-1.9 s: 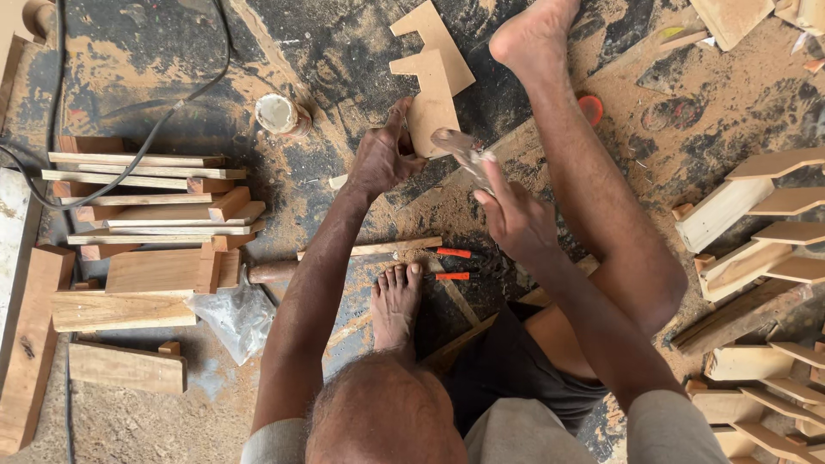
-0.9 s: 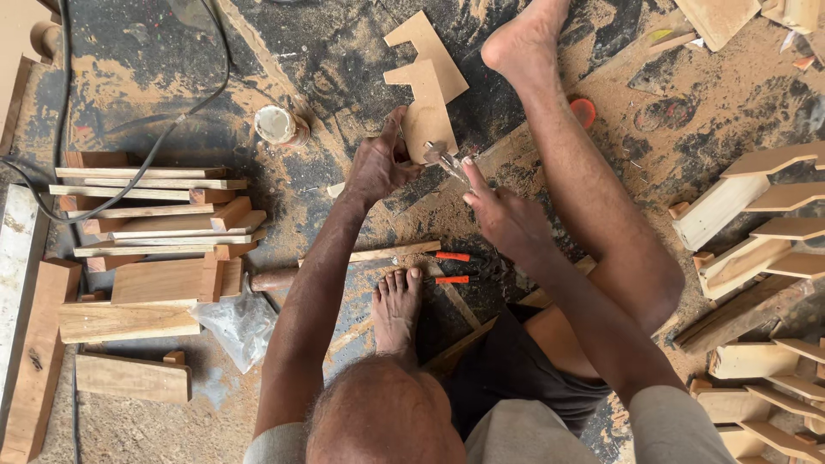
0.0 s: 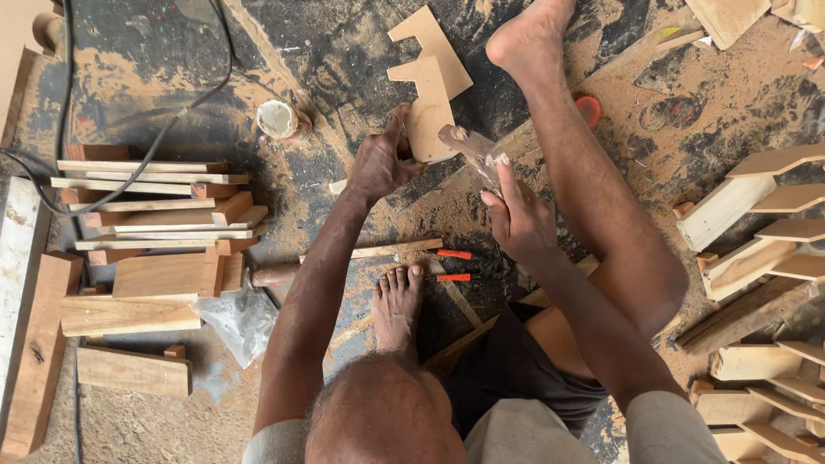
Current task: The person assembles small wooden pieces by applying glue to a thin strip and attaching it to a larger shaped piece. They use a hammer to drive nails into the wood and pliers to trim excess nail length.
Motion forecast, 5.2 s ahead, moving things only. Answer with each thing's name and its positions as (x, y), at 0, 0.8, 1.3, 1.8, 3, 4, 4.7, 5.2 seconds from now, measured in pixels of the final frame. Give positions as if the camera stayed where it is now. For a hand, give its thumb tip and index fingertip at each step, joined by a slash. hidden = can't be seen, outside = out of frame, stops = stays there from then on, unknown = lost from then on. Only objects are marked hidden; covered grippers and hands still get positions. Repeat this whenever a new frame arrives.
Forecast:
small hammer with wooden handle: (481, 160) (463, 172) (467, 172) (464, 177) (515, 184) (505, 180) (506, 183) (507, 195)
left hand: (421, 161)/(408, 102) (419, 164)/(406, 101) (421, 166)/(406, 99) (419, 166)/(406, 103) (416, 175)/(403, 110) (415, 176)/(399, 112) (420, 178)/(396, 110) (431, 176)/(401, 111)
right hand: (492, 195)/(503, 170) (472, 195)/(475, 159) (475, 195)/(481, 159) (474, 203)/(470, 167) (472, 175)/(503, 126) (465, 153)/(460, 110) (489, 182)/(503, 150) (471, 279)/(465, 252)

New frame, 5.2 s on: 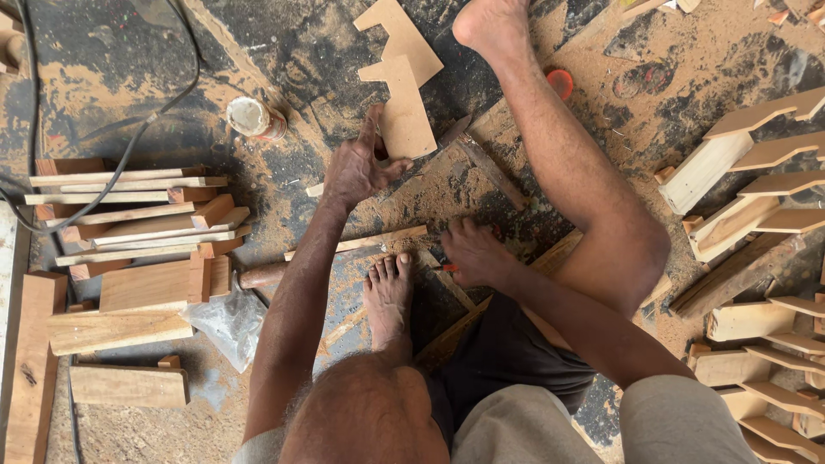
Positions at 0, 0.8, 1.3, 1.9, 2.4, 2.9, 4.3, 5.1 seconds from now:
orange-handled pincer pliers: (452, 258) (469, 130) (455, 138) (440, 138) (435, 138) (440, 141) (453, 138) (438, 144)
left hand: (412, 165)/(375, 102) (416, 170)/(380, 106) (419, 179)/(385, 114) (423, 178)/(383, 116) (425, 170)/(371, 115) (425, 173)/(374, 120) stops
right hand: (462, 266)/(454, 239) (505, 111)/(484, 122) (487, 132)/(473, 129) (462, 144)/(458, 113) (458, 140)/(433, 113) (465, 128)/(443, 133) (484, 108)/(464, 120) (473, 127)/(440, 99)

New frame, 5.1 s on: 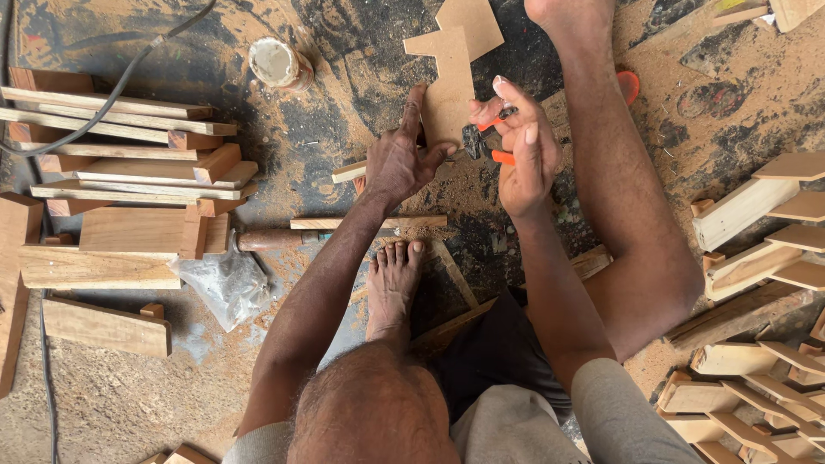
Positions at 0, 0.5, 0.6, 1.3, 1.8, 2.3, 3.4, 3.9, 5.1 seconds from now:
wooden assembly with notched side panel: (447, 101) (449, 101) (449, 102) (447, 99) (446, 97) (447, 97) (432, 95) stops
orange-handled pincer pliers: (494, 139) (499, 142) (510, 138) (506, 139) (557, 145) (527, 146) (487, 187) stops
left hand: (458, 147)/(415, 81) (459, 150)/(413, 82) (457, 152)/(415, 87) (458, 151)/(414, 82) (452, 150)/(411, 81) (451, 145)/(429, 83) (434, 156)/(426, 97) (459, 179)/(462, 177) (426, 139)/(432, 140)
right hand: (532, 124)/(501, 82) (524, 116)/(516, 117) (560, 97)/(546, 110) (543, 112)/(517, 114) (669, 108)/(617, 98) (596, 106)/(563, 114) (457, 133)/(462, 114) (453, 138)/(456, 117) (451, 141)/(446, 124)

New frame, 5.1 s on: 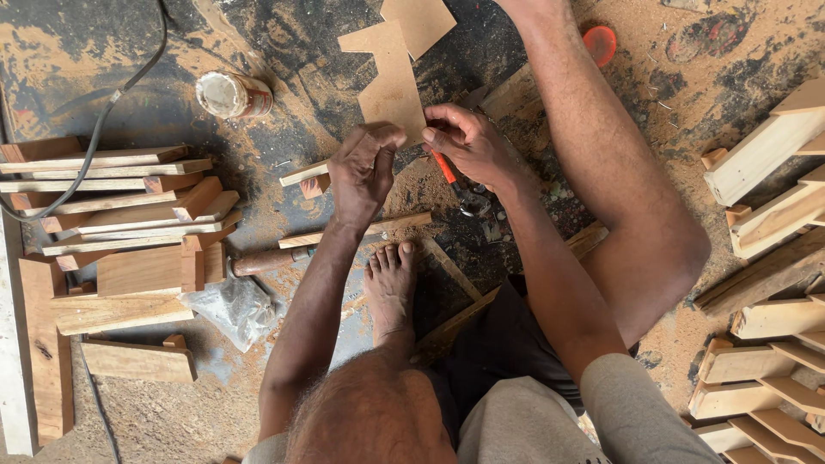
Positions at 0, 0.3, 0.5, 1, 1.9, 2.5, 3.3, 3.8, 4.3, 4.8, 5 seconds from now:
wooden assembly with notched side panel: (392, 94) (391, 94) (390, 93) (387, 94) (394, 88) (400, 86) (401, 79) (399, 78) stops
small hammer with wooden handle: (502, 153) (502, 153) (502, 153) (502, 153) (502, 153) (485, 162) (263, 301) (380, 224) (396, 205) (363, 251) (414, 201)
left hand: (397, 138)/(401, 138) (395, 136)/(392, 126) (396, 139)/(384, 126) (395, 139)/(387, 131) (409, 137)/(412, 136) (417, 130)/(404, 119) (416, 126)/(407, 116) (414, 127)/(404, 114) stops
right hand: (427, 133)/(422, 116) (426, 133)/(421, 116) (424, 135)/(421, 116) (422, 135)/(418, 118) (482, 147)/(509, 129) (503, 169)/(519, 145) (480, 186)/(492, 140) (481, 182)/(490, 133) (486, 183)/(491, 138) (486, 180)/(494, 135) (485, 176)/(484, 132)

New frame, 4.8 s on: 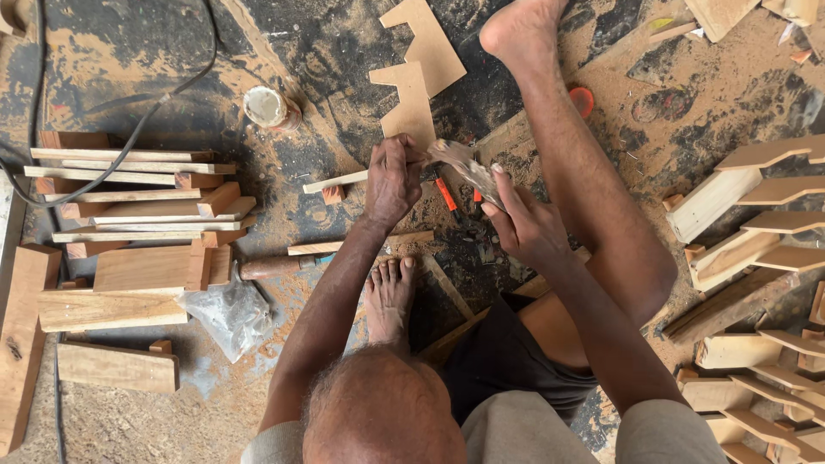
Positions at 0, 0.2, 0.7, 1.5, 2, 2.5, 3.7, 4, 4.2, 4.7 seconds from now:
small hammer with wooden handle: (473, 173) (466, 178) (493, 141) (461, 127) (473, 178) (458, 183) (454, 182) (466, 179) (465, 178) (477, 176)
left hand: (414, 158)/(410, 145) (413, 160)/(409, 146) (407, 162)/(406, 143) (421, 150)/(389, 115) stops
right hand: (485, 206)/(495, 167) (481, 206)/(483, 167) (470, 181)/(491, 141) (443, 150)/(472, 111) (483, 209)/(494, 172) (472, 210)/(474, 173) (477, 205)/(475, 170) (471, 202)/(471, 168) (476, 206)/(480, 172) (476, 206)/(484, 172)

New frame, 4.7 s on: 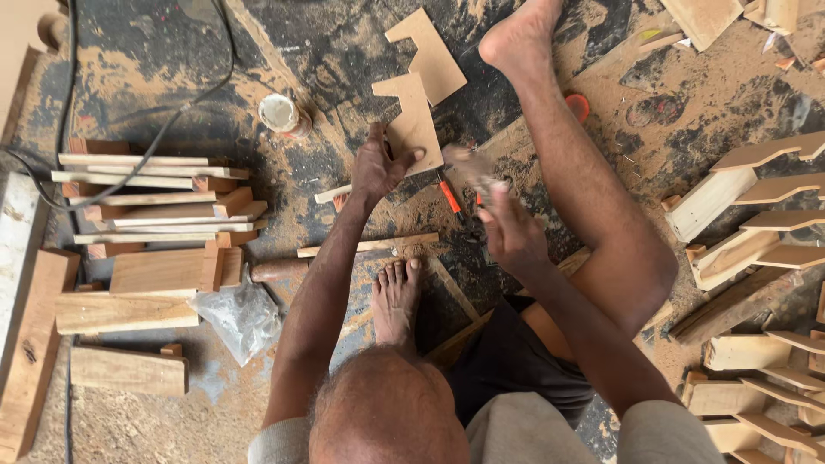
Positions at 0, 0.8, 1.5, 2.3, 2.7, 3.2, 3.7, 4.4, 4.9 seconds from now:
wooden assembly with notched side panel: (412, 128) (412, 127) (411, 128) (412, 129) (411, 129) (382, 146) (422, 194) (415, 192) (362, 171)
small hammer with wooden handle: (480, 175) (461, 184) (454, 183) (471, 176) (462, 183) (491, 187) (498, 196) (498, 196) hidden
left hand: (422, 155)/(390, 128) (424, 151)/(393, 119) (422, 151)/(389, 120) (420, 155)/(397, 137) (420, 152)/(392, 126) (364, 134)/(365, 124) (395, 168)/(391, 156) (403, 215)/(397, 170) (359, 199)/(353, 183)
right hand: (479, 209)/(486, 176) (477, 212)/(476, 178) (474, 213)/(472, 182) (479, 209)/(483, 174) (474, 212)/(479, 174) (489, 204)/(511, 175) (444, 223)/(436, 205) (451, 222)/(447, 199) (425, 165)/(401, 152)

